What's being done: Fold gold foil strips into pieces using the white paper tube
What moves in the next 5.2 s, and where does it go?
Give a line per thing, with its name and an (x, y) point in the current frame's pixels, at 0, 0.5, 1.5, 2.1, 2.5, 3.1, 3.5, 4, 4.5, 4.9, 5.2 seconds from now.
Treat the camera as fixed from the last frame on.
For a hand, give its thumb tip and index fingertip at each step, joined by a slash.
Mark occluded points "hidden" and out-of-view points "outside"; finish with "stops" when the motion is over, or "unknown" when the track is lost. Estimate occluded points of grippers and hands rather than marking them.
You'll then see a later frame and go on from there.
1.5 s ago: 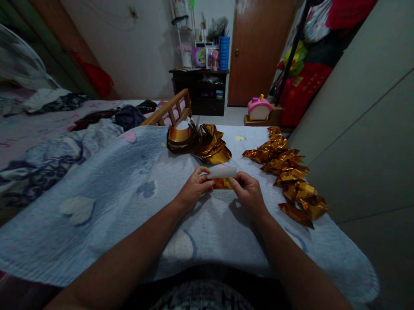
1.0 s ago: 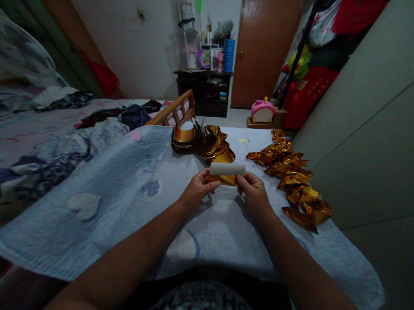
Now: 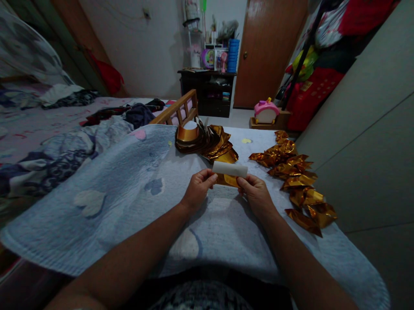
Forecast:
gold foil sheet with white backing: (229, 174) (229, 174) (228, 174) (228, 176) (227, 184) (227, 187) (225, 187) (225, 188) stops
left hand: (219, 175)/(217, 181) (220, 176)/(217, 180) (219, 176)/(218, 178) (220, 178)/(219, 176) (215, 185)/(216, 173) (221, 188)/(224, 191) (218, 190)/(220, 187) (216, 191)/(219, 188) (215, 191)/(219, 189) (215, 191)/(219, 189) (222, 192)/(225, 192)
right hand: (237, 178)/(237, 183) (237, 178)/(236, 182) (237, 179)/(236, 182) (238, 179)/(237, 179) (239, 186)/(241, 177) (233, 187)/(230, 192) (224, 187)/(229, 187) (224, 189)/(233, 183) (240, 192)/(246, 179) (243, 192)/(242, 188) (235, 195)/(232, 193)

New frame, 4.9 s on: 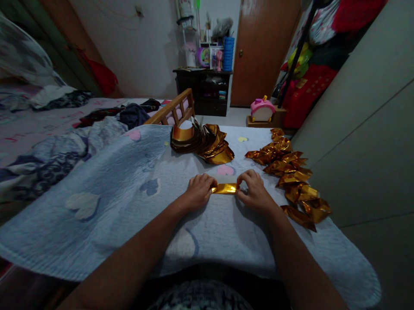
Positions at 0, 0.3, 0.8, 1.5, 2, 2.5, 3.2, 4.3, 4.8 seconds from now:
left hand: (211, 190)/(216, 188) (218, 190)/(221, 190) (219, 191)/(211, 191) (212, 188)/(215, 186) (219, 185)/(220, 187) (210, 180)/(217, 175) (223, 194)/(229, 182) (225, 192)/(224, 195) (223, 191)/(219, 193)
right hand: (239, 190)/(238, 186) (231, 194)/(228, 192) (231, 193)/(229, 191) (232, 192)/(229, 192) (232, 191)/(228, 186) (236, 186)/(233, 187) (228, 191)/(225, 188) (229, 192)/(229, 196) (229, 192)/(231, 195)

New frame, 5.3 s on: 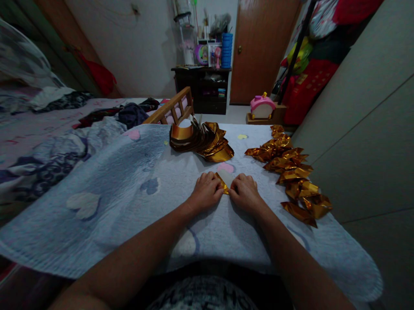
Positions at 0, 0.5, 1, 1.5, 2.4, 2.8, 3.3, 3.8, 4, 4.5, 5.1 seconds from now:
left hand: (222, 189)/(219, 191) (222, 190)/(224, 189) (224, 190)/(225, 189) (223, 189)/(225, 188) (220, 190)/(221, 167) (223, 191)/(218, 160) (226, 184)/(224, 175) (216, 192)/(226, 174) (214, 188)/(224, 183) (214, 184)/(221, 182) (225, 196)/(228, 198)
right hand: (230, 189)/(232, 192) (230, 189)/(231, 191) (230, 187)/(231, 190) (226, 188)/(228, 187) (237, 191)/(233, 181) (228, 193)/(228, 182) (229, 183)/(228, 174) (234, 177)/(244, 170) (233, 179)/(241, 170) (233, 180)/(240, 166) (234, 185)/(233, 186)

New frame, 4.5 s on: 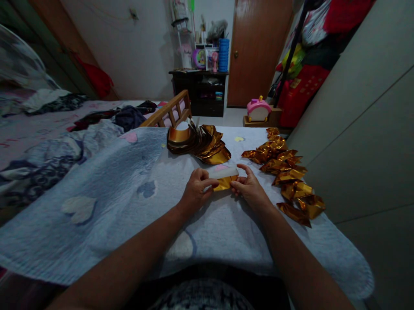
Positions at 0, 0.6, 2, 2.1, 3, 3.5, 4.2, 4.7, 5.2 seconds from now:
gold foil sheet with white backing: (224, 179) (225, 188) (220, 187) stops
left hand: (211, 186)/(218, 184) (222, 198)/(225, 200) (215, 196)/(215, 197) (216, 196)/(214, 196) (217, 193)/(214, 195) (216, 192)/(214, 194) stops
right hand: (230, 182)/(236, 168) (231, 187)/(230, 188) (221, 193)/(223, 197) (221, 192)/(223, 196) (223, 191)/(223, 193) (224, 190)/(223, 193) (224, 190)/(224, 191) (220, 190)/(223, 188) (226, 193)/(219, 183)

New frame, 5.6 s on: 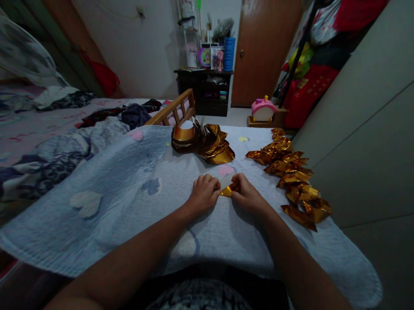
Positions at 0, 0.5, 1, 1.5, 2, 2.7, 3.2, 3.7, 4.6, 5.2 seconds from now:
gold foil sheet with white backing: (226, 186) (228, 186) (233, 172) (228, 174) (224, 180) (224, 181) (221, 181) (220, 187) stops
left hand: (218, 191)/(218, 190) (220, 192)/(220, 186) (220, 183)/(212, 165) (220, 178)/(221, 174) (220, 181)/(212, 169) (223, 187)/(223, 172) (216, 186)/(220, 172) (217, 188)/(222, 181) (218, 197)/(224, 182) (217, 196)/(225, 183)
right hand: (234, 191)/(230, 182) (236, 185)/(237, 180) (236, 181)/(236, 174) (228, 185)/(229, 178) (221, 194)/(221, 190) (225, 185)/(226, 174) (231, 194)/(222, 186) (223, 198)/(219, 201) (223, 193)/(221, 196) (222, 193)/(221, 193)

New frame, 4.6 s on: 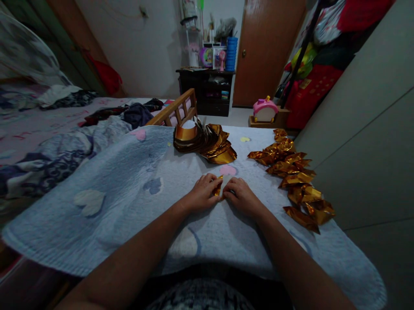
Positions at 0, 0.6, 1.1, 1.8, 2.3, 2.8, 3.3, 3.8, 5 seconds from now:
right hand: (225, 193)/(223, 196) (224, 193)/(223, 194) (223, 192)/(223, 193) (223, 192)/(224, 193) (223, 192)/(223, 192) (222, 191)/(224, 192) (223, 191)/(223, 191) (223, 193)/(225, 185) (227, 181)/(222, 183)

